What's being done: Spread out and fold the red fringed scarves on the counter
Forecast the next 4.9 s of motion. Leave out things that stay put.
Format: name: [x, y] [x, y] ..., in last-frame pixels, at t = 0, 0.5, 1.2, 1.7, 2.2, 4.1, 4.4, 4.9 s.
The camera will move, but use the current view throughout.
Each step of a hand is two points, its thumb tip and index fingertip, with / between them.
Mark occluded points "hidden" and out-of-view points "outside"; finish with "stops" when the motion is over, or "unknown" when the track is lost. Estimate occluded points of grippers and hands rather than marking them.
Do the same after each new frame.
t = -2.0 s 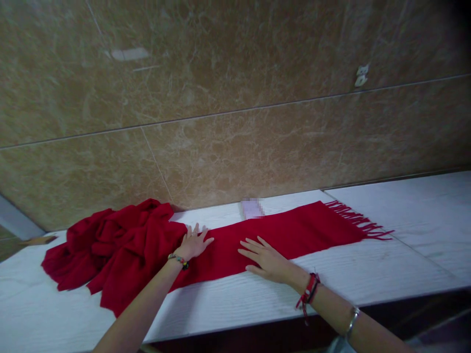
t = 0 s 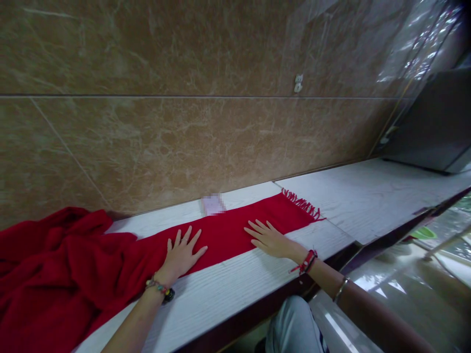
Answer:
red fringed scarf: [213, 237] [210, 237] [204, 241] [190, 256] [179, 256] [202, 243] [205, 242] [208, 241]
left hand: [205, 248]/[200, 231] [211, 261]/[210, 241] [195, 240]/[182, 228] [183, 241]/[169, 232] [170, 245]/[164, 235] [173, 252]/[175, 236] [184, 259]/[185, 240] [186, 255]/[187, 235]
right hand: [251, 244]/[243, 230] [244, 257]/[234, 243] [240, 221]/[239, 211] [184, 239]/[183, 228] [186, 242]/[185, 229] unknown

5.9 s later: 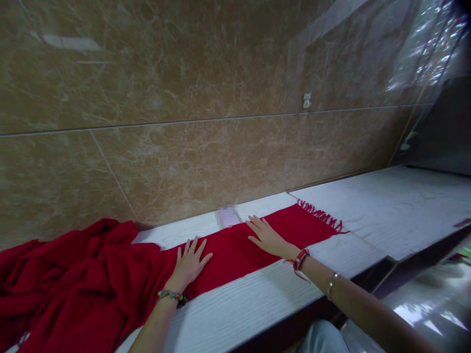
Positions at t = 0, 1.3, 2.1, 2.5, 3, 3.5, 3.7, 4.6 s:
red fringed scarf: [219, 255] [212, 259] [223, 247] [262, 226] [274, 235] [279, 235] [278, 241] [211, 250]
left hand: [211, 255]/[205, 240] [216, 231]/[214, 231] [230, 209]/[231, 204] [273, 183]/[275, 178] [295, 197]/[297, 192] [294, 199]/[297, 194] [300, 204]/[302, 197] [237, 255]/[246, 249]
right hand: [250, 239]/[246, 226] [243, 271]/[238, 269] [261, 249]/[245, 239] [317, 211]/[299, 206] [338, 223]/[324, 217] [338, 226]/[327, 222] [338, 226]/[328, 224] [312, 240]/[303, 235]

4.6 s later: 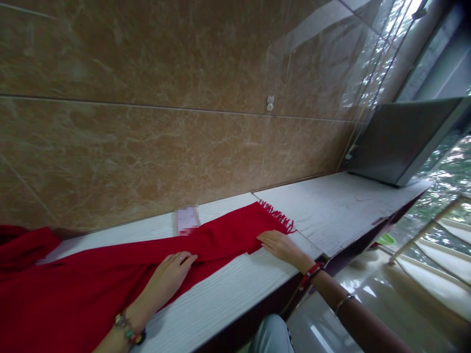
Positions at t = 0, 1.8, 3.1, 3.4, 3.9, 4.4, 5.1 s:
red fringed scarf: [151, 263] [143, 273] [148, 277] [159, 270] [160, 269] [167, 269] [164, 271]
left hand: [183, 265]/[196, 257] [175, 268]/[193, 260] [186, 275]/[206, 263] [228, 261]/[236, 252] [223, 255]/[232, 252] [236, 253]/[241, 250] [236, 249]/[240, 247]

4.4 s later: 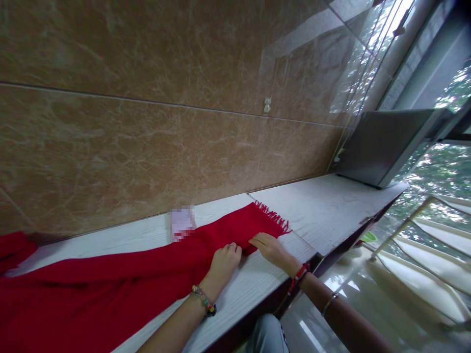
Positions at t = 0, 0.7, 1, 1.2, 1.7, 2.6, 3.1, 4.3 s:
red fringed scarf: [162, 275] [159, 277] [157, 278] [158, 276] [160, 264] [166, 267] [155, 276] [150, 282]
left hand: [235, 255]/[239, 252] [234, 251]/[238, 249] [238, 259]/[240, 257] [235, 237]/[234, 235] [223, 222]/[221, 220] [235, 253]/[234, 235] [232, 260]/[235, 250] [227, 269]/[231, 259]
right hand: [255, 244]/[249, 243] [257, 241]/[249, 240] [258, 245]/[250, 244] [257, 247]/[249, 246] [255, 246]/[248, 245] [254, 246]/[250, 246] [252, 250]/[249, 250] [251, 253]/[244, 252]

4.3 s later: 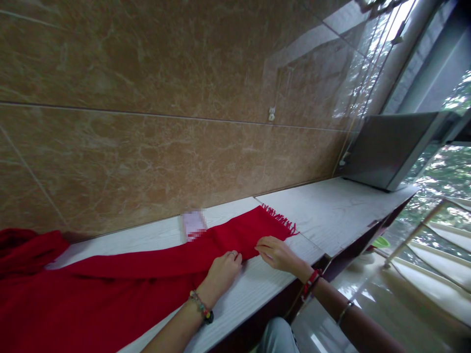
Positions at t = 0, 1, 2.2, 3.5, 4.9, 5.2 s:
red fringed scarf: [169, 277] [145, 292] [134, 303] [147, 298] [169, 277] [146, 276]
left hand: [239, 267]/[242, 258] [85, 286]/[112, 260] outside [121, 306]/[133, 284] [152, 254]/[154, 246] [182, 286]/[185, 260]
right hand: [261, 252]/[255, 252] [207, 266]/[199, 266] [209, 268]/[202, 269] [210, 291]/[197, 278] [218, 227]/[214, 224] [217, 260]/[208, 246]

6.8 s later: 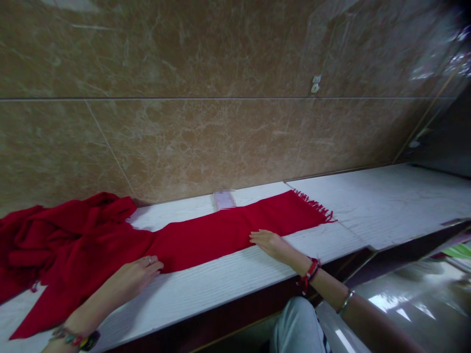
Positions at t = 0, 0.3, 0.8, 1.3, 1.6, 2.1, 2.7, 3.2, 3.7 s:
red fringed scarf: [199, 240] [199, 239] [201, 241] [209, 235] [215, 234] [217, 234] [216, 235] [213, 236] [212, 237]
left hand: [154, 270]/[163, 270] [142, 266]/[158, 265] [178, 247]/[182, 245] [200, 237]/[193, 225] [210, 229]/[201, 218] stops
right hand: [257, 243]/[248, 243] [257, 244]/[249, 244] [247, 242]/[240, 232] [238, 246]/[232, 231] [238, 224]/[239, 211] [245, 225]/[247, 211] [240, 235]/[237, 219] [232, 237]/[229, 221] [250, 230]/[247, 219]

